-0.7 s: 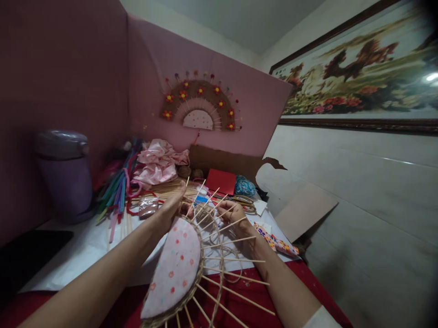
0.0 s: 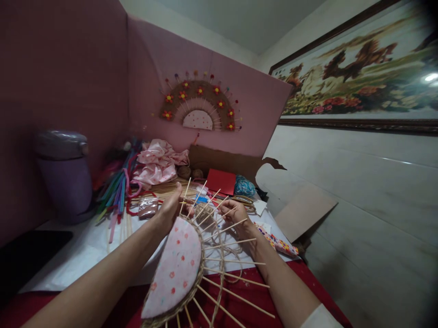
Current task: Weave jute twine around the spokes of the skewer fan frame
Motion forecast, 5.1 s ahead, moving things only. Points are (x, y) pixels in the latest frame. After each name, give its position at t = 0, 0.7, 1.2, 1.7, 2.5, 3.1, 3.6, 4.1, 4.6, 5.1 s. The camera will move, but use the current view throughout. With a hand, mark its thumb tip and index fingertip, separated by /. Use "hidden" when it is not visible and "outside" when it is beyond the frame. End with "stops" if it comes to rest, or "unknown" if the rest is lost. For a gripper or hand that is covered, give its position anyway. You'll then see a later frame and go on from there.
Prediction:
jute twine strand: (220, 239) (221, 240) (220, 243) (219, 243) (222, 247) stops
left hand: (183, 184)/(193, 202) (199, 196)/(194, 206) (198, 195)/(193, 203) (197, 194)/(192, 201) (197, 189)/(191, 198) (196, 190)/(194, 196) stops
right hand: (219, 206)/(220, 207) (224, 202)/(224, 206) (224, 203)/(222, 207) (219, 210)/(218, 208) (218, 217)/(221, 230) (219, 218)/(218, 223) (220, 217)/(217, 223) (217, 216)/(217, 223) (217, 219)/(217, 224) (223, 216)/(219, 218)

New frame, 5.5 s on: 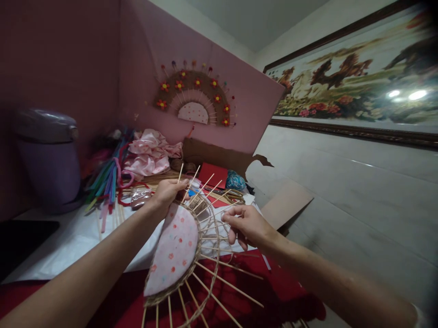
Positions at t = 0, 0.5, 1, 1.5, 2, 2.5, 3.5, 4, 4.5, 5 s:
skewer fan frame with pink dotted semicircle: (188, 248) (189, 247) (189, 248) (190, 248) (186, 245) (187, 244) (193, 241) (207, 213) (219, 189) (239, 180)
left hand: (193, 183)/(189, 188) (193, 181)/(187, 188) (193, 181)/(189, 186) (192, 181)/(188, 187) (188, 179)/(185, 185) (187, 179)/(184, 186) (184, 179)/(182, 184) unknown
right hand: (222, 216)/(224, 222) (225, 227)/(228, 237) (220, 226)/(225, 240) (220, 229)/(223, 238) (231, 221)/(229, 228) (223, 236)/(218, 243) (225, 222)/(222, 230) unknown

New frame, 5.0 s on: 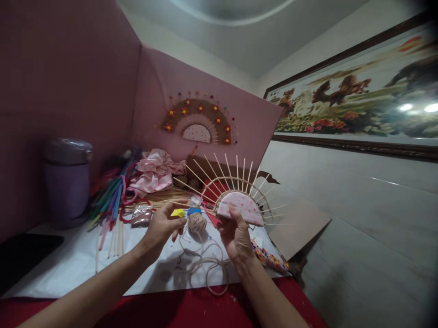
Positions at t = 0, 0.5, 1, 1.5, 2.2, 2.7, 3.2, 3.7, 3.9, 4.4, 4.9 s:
skewer fan frame with pink dotted semicircle: (236, 199) (233, 207) (233, 208) (232, 208) (231, 208) (230, 208) (229, 208) (232, 210) (232, 211) (230, 210) (229, 210)
left hand: (189, 219)/(188, 206) (193, 220)/(193, 224) (192, 219)/(190, 232) (192, 219)/(194, 227) (193, 220)/(192, 225) (193, 219)/(192, 226) (192, 221)/(194, 224) (194, 224)/(196, 226) (196, 228)/(199, 230) (195, 231)/(200, 228) (186, 218)/(186, 218)
right hand: (230, 208)/(230, 207) (226, 216)/(226, 217) (225, 217)/(225, 216) (226, 217)/(225, 216) (225, 217)/(223, 217) (224, 218)/(222, 216) (225, 217)/(223, 216) (227, 216)/(219, 219) (222, 220)/(219, 223) stops

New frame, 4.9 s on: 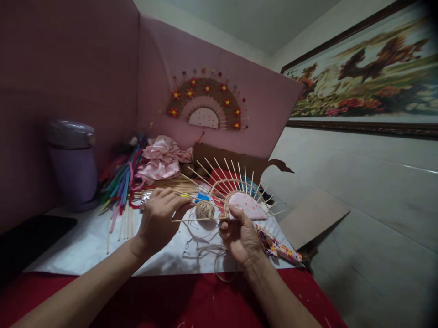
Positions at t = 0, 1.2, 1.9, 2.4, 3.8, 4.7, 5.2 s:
skewer fan frame with pink dotted semicircle: (237, 198) (235, 197) (227, 198) (225, 199) (229, 202) stops
jute twine strand: (207, 244) (202, 241) (204, 240) (201, 242) (203, 252) stops
left hand: (192, 205)/(192, 205) (183, 201)/(188, 203) (198, 214)/(199, 218) (199, 212)/(197, 215) (204, 221)/(203, 226) (204, 215)/(205, 219) (202, 212)/(202, 214)
right hand: (230, 208)/(229, 212) (233, 208)/(234, 213) (224, 215)/(216, 216) (222, 218)/(214, 220) (225, 211)/(220, 212) stops

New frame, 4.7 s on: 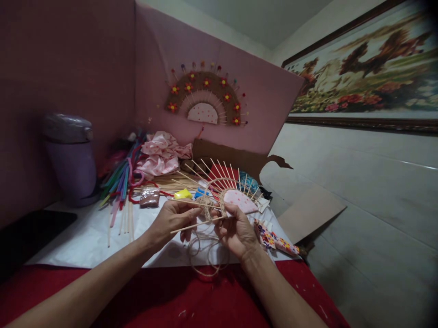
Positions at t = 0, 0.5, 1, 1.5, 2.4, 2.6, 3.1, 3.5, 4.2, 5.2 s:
left hand: (203, 209)/(204, 213) (201, 206)/(201, 208) (205, 213)/(205, 211) (207, 217)/(205, 210) (202, 208)/(203, 210) (201, 207)/(202, 210) (200, 205)/(201, 211) (199, 205)/(201, 211) (202, 210)/(196, 222) (201, 213)/(195, 221)

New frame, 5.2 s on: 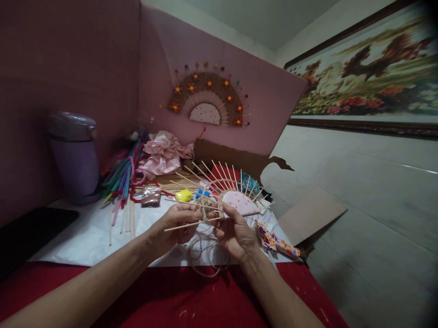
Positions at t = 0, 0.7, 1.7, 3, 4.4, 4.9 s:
skewer fan frame with pink dotted semicircle: (229, 197) (228, 197) (227, 197) (226, 198) (219, 203) (223, 204)
jute twine strand: (203, 244) (203, 244) (203, 247) (202, 247) (200, 247) (210, 251)
left hand: (203, 213)/(197, 221) (203, 215)/(201, 223) (203, 218)/(196, 230) (203, 222)/(203, 225) (198, 216)/(197, 215) (198, 216)/(198, 212)
right hand: (222, 205)/(217, 206) (222, 205)/(216, 207) (222, 206)/(216, 207) (220, 206)/(214, 209) (216, 228)/(206, 240) (286, 254)/(274, 232)

